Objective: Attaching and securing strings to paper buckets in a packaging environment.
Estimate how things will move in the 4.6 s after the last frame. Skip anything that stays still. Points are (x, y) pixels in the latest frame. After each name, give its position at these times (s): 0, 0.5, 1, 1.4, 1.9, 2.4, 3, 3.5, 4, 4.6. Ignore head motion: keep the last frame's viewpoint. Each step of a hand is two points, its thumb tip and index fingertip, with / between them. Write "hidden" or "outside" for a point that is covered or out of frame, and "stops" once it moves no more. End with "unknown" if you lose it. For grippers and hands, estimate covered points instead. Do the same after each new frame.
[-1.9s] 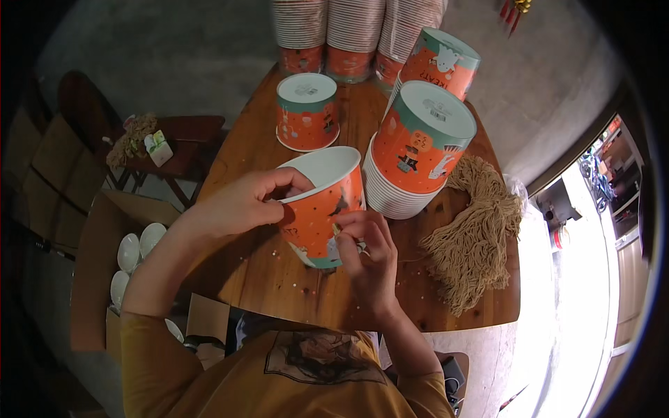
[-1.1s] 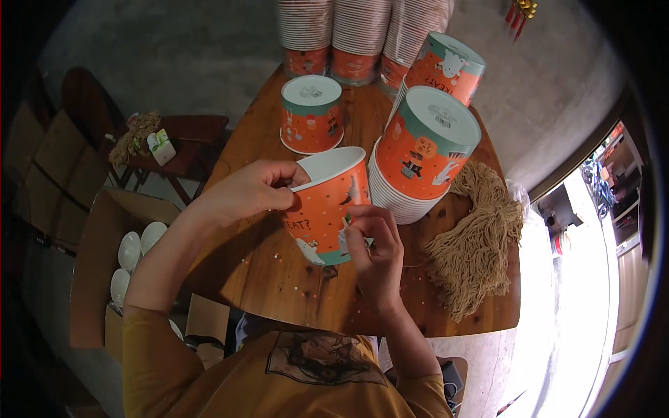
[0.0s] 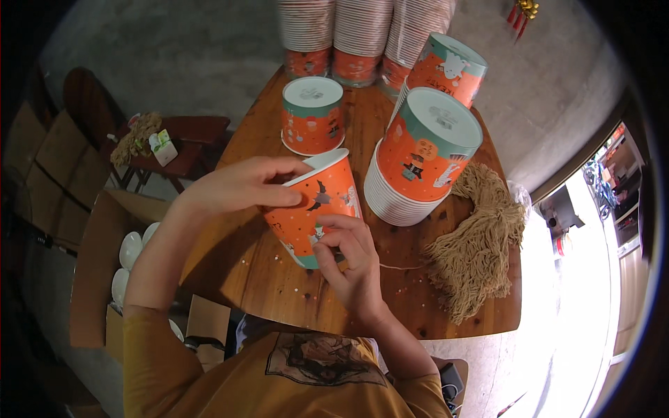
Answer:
orange Halloween paper bucket: (316, 209) (325, 206) (328, 209) (328, 202) (327, 201) (327, 201) (330, 205) (330, 205) (332, 205) (318, 203)
piece of tan twine: (385, 266) (387, 267) (347, 229) (350, 221) (347, 226) (349, 224) (359, 224) (359, 224) (369, 238) (373, 262)
left hand: (298, 202)/(318, 182) (311, 215)/(321, 203) (316, 226)/(329, 213) (342, 229)/(357, 215) (342, 225)/(341, 218) (338, 230)/(334, 220) (337, 220)/(338, 204) (335, 231)/(346, 212) (344, 224)/(351, 216) (344, 246)/(344, 236)
right hand: (318, 249)/(325, 243) (318, 259)/(325, 253) (346, 237)/(355, 230) (352, 228)/(356, 230) (349, 228)/(350, 228) (351, 230)/(349, 228) (352, 230)/(365, 228) (350, 231)/(366, 228) (354, 232)/(368, 230) (354, 252)/(364, 248)

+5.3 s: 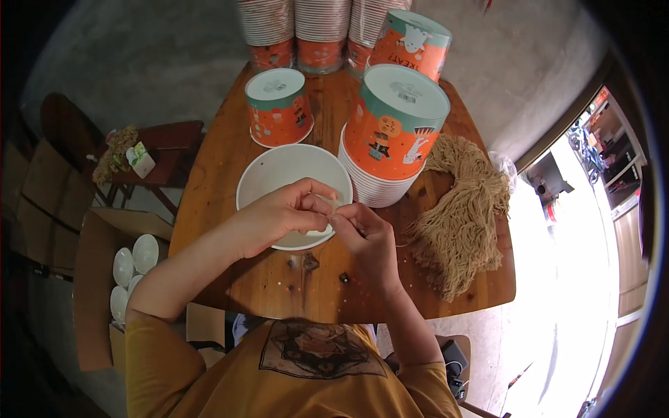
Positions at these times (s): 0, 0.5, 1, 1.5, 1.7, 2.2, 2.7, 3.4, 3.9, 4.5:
orange Halloween paper bucket: (294, 195) (297, 199) (297, 199) (297, 199) (297, 199) (297, 199) (297, 199) (305, 188) (314, 192) (315, 191)
piece of tan twine: (330, 207) (344, 215) (350, 225) (353, 224) (345, 232) (333, 234) (347, 226) (343, 223) (333, 223) (339, 224)
left hand: (324, 220)/(334, 198) (333, 226)/(338, 223) (342, 228)/(346, 229) (345, 221)/(344, 230) (346, 222)/(345, 228) (336, 226)/(343, 215) (335, 231)/(341, 213) (332, 232)/(356, 201) (328, 228)/(345, 207) (330, 223)/(327, 218)
right hand: (333, 220)/(332, 222) (349, 215)/(349, 212) (355, 198)/(349, 195) (355, 237)/(360, 234) (341, 242)/(348, 239) (351, 239)/(346, 229) (342, 235)/(353, 218) (344, 233)/(349, 218) (340, 229)/(345, 228) (346, 225)/(351, 224)

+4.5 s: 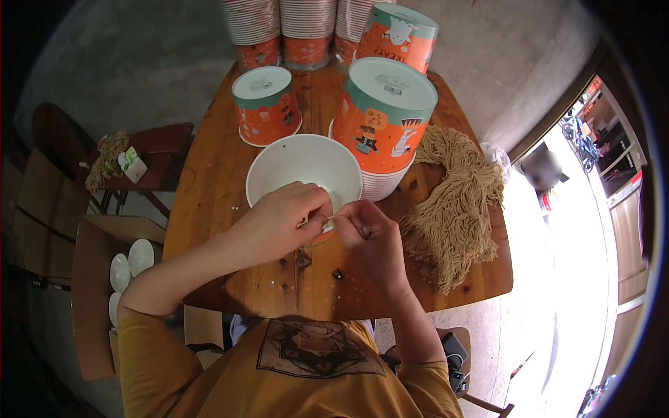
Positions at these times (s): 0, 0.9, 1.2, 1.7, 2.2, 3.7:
left hand: (319, 220)/(317, 215) (323, 225)/(318, 218) (327, 225)/(322, 214) (325, 226)/(332, 214) (333, 227)/(333, 219) (327, 220)/(327, 209)

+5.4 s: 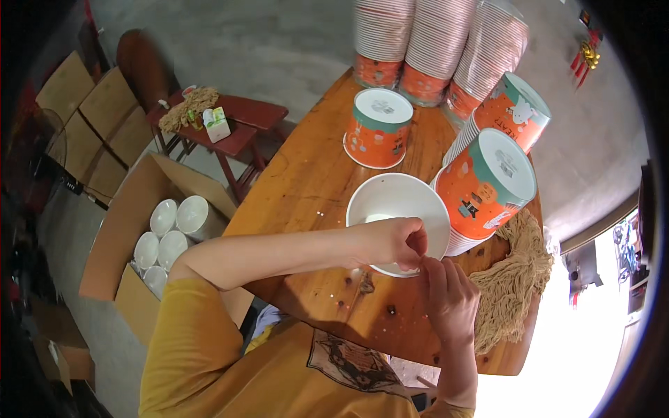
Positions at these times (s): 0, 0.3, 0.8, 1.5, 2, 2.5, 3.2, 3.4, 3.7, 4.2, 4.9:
piece of tan twine: (422, 259) (423, 258) (425, 259) (418, 261) (409, 259) (409, 261) (413, 265) (412, 261) (412, 261) (422, 271) (412, 268)
left hand: (424, 264)/(418, 255) (423, 267)/(420, 254) (425, 268)/(421, 253) (419, 268)/(416, 255) (403, 260)/(410, 251) (404, 262)/(411, 254) (406, 262)/(411, 253) (406, 261)/(411, 253) (406, 262)/(410, 254) (415, 264)/(420, 254) (403, 270)/(402, 269)
right hand: (428, 270)/(429, 262) (429, 266)/(431, 264) (426, 266)/(434, 263) (421, 266)/(427, 268) (410, 266)/(420, 267) (409, 268)/(409, 267) (415, 270)/(420, 267) (415, 268)/(422, 268) (412, 270)/(419, 267) (424, 268)/(426, 270) (419, 269)/(422, 269)

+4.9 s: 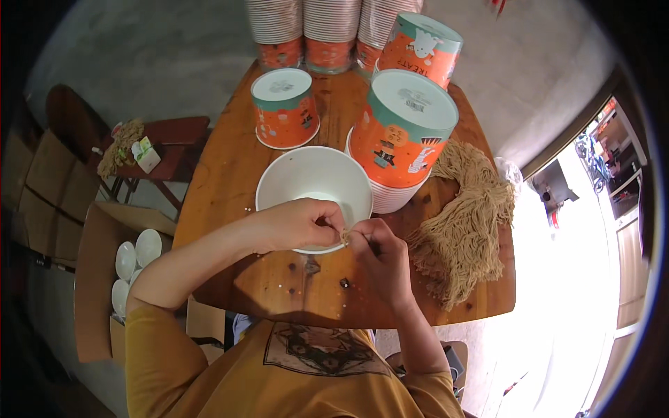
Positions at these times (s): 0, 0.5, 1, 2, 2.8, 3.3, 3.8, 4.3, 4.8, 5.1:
left hand: (336, 241)/(336, 240) (335, 243)/(336, 237) (337, 244)/(335, 241) (340, 238)/(338, 232) (338, 237)/(338, 232) (339, 236)/(336, 232) (336, 236)/(335, 231) (337, 234)/(335, 229) (336, 232)/(332, 228) (336, 240)/(342, 228)
right hand: (352, 236)/(356, 235) (351, 239)/(356, 236) (351, 239)/(356, 236) (355, 251)/(355, 248) (346, 247)/(355, 238) (344, 250)/(355, 242) (350, 263)/(363, 245) (368, 254)/(365, 254) (353, 255)/(363, 240) (351, 251)/(361, 245)

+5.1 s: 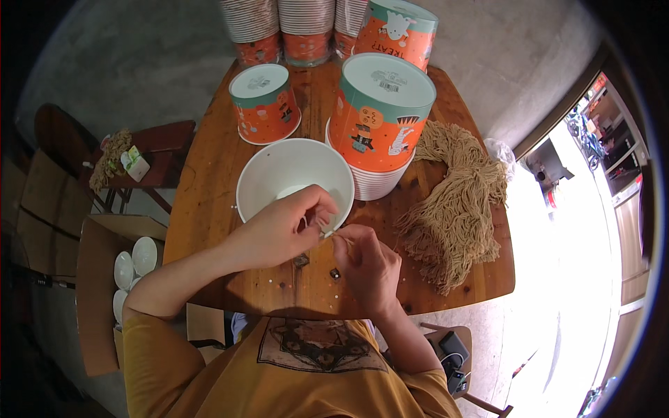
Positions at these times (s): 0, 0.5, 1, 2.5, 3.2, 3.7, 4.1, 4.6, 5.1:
orange Halloween paper bucket: (295, 190) (295, 190) (295, 190) (295, 190) (301, 192) (294, 205) (269, 208) (263, 207) (259, 208)
piece of tan twine: (331, 234) (337, 239) (338, 236) (337, 235) (332, 240) (312, 220) (293, 213) (295, 208) (325, 215)
left hand: (319, 230)/(325, 217) (322, 227)/(320, 222) (329, 232)/(323, 227) (323, 225)/(315, 220) (315, 220)/(307, 215) (274, 254)/(277, 244) (286, 227)/(277, 227) (288, 222)/(282, 222) (303, 227)/(299, 223)
right hand: (337, 241)/(346, 233) (337, 245)/(350, 232) (346, 243)/(349, 236) (341, 245)/(352, 242) (342, 255)/(346, 251) (324, 214)/(331, 207) (298, 206)/(304, 202) (306, 189)/(311, 192) (316, 172)/(321, 178)

